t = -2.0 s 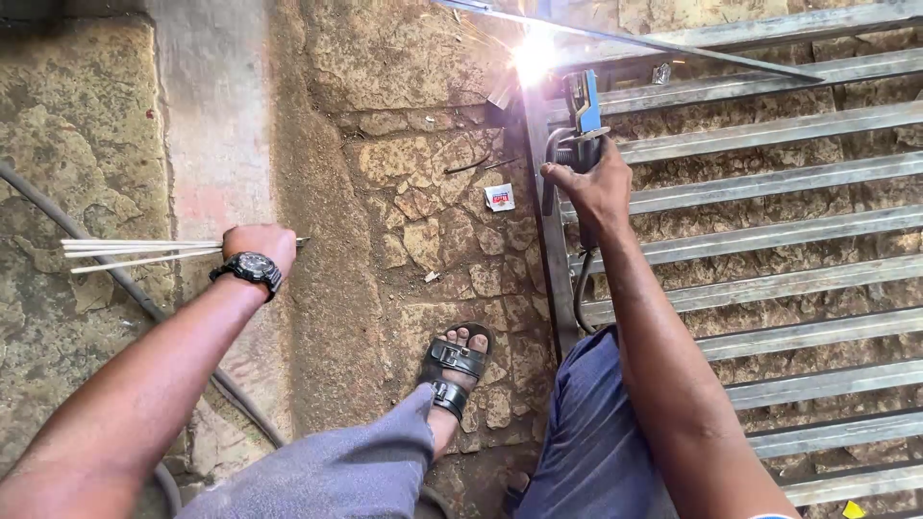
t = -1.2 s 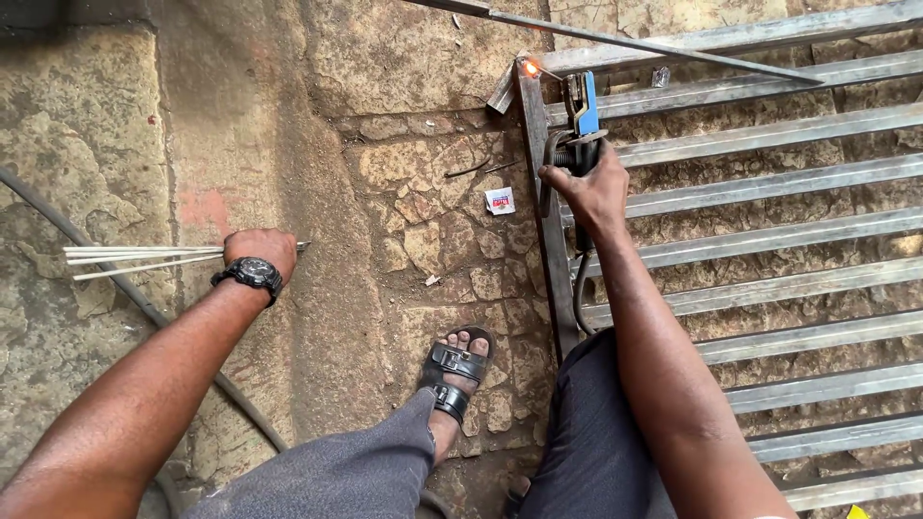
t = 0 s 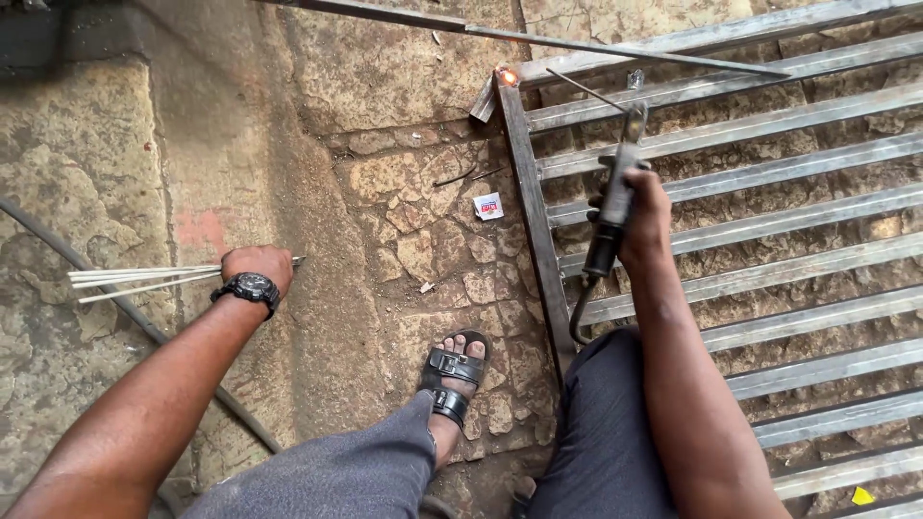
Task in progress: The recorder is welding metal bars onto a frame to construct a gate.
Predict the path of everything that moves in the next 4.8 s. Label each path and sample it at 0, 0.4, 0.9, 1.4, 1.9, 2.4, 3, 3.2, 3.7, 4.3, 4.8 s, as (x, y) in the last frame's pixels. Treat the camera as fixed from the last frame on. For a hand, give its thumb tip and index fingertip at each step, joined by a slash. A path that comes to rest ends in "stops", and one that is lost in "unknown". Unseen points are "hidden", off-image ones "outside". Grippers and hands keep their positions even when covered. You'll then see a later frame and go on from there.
welding electrode holder: (619, 190) (631, 201) (600, 191) (598, 195) (600, 196) (601, 194) (601, 193) (600, 194) (600, 196) (602, 187) (600, 196)
right hand: (620, 176)/(618, 169) (644, 177)/(620, 176) (592, 177)/(591, 188) (592, 177)/(588, 184) (596, 178)/(591, 190) (596, 178)/(593, 188) (596, 178)/(597, 187) (593, 180)/(594, 189) (592, 180)/(593, 189) (596, 176)/(595, 181) (592, 183)/(592, 192)

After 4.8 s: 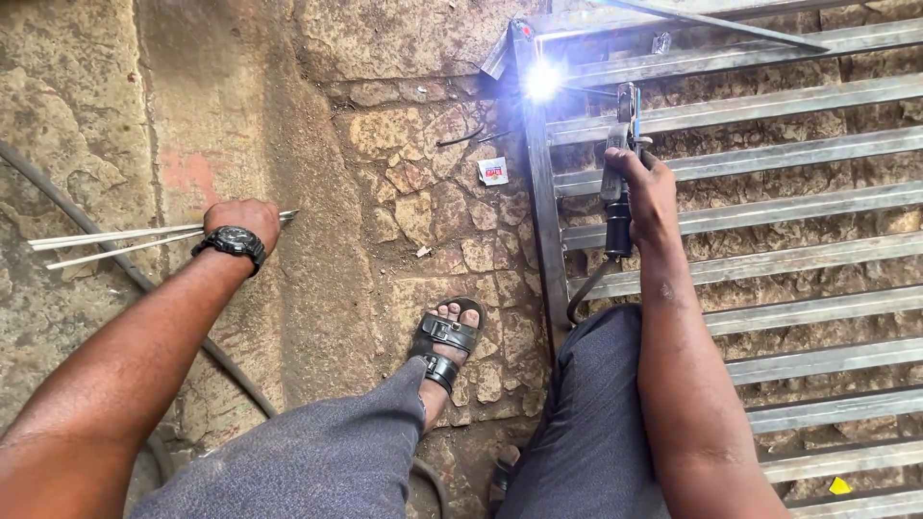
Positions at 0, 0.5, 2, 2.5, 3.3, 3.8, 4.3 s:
welding electrode holder: (620, 169) (619, 168) (620, 159) (618, 160) (619, 160) (627, 219) (620, 210)
bunch of white welding rods: (162, 234) (158, 233) (159, 231) (161, 227) (160, 226) (169, 224) (181, 202)
right hand: (614, 154)/(612, 163) (613, 156)/(612, 163) (605, 156)/(622, 144) (597, 159)/(610, 150) (603, 157)/(610, 154) (633, 196)/(620, 195) (618, 193)/(614, 203)

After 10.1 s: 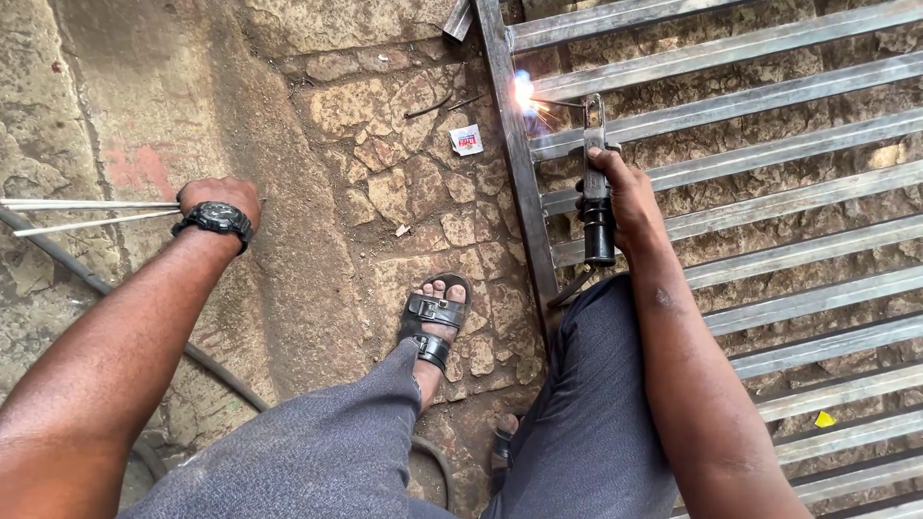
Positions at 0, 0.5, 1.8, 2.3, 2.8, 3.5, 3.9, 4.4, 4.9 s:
welding electrode holder: (597, 177) (600, 175) (601, 176) (596, 178) (594, 177) (593, 176) (591, 176) (594, 239) (592, 232)
right hand: (598, 155)/(591, 167) (604, 155)/(591, 165) (605, 154)/(593, 164) (593, 158)/(591, 175) (589, 157)/(588, 167) (586, 158)/(585, 169) (582, 159)/(582, 168) (596, 217)/(590, 218) (591, 211)/(585, 221)

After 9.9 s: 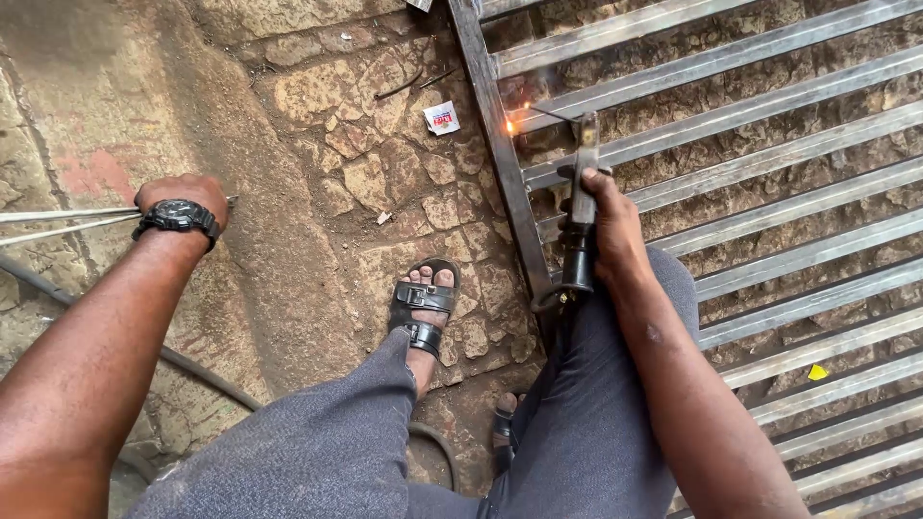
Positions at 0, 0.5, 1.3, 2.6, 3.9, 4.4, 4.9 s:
welding electrode holder: (583, 202) (575, 210) (575, 214) (569, 213) (572, 211) (578, 257) (569, 255)
right hand: (588, 178)/(577, 193) (575, 183)/(566, 192) (573, 186)/(565, 203) (568, 186)/(562, 203) (572, 190)/(561, 198) (585, 228)/(573, 248) (574, 224)/(560, 242)

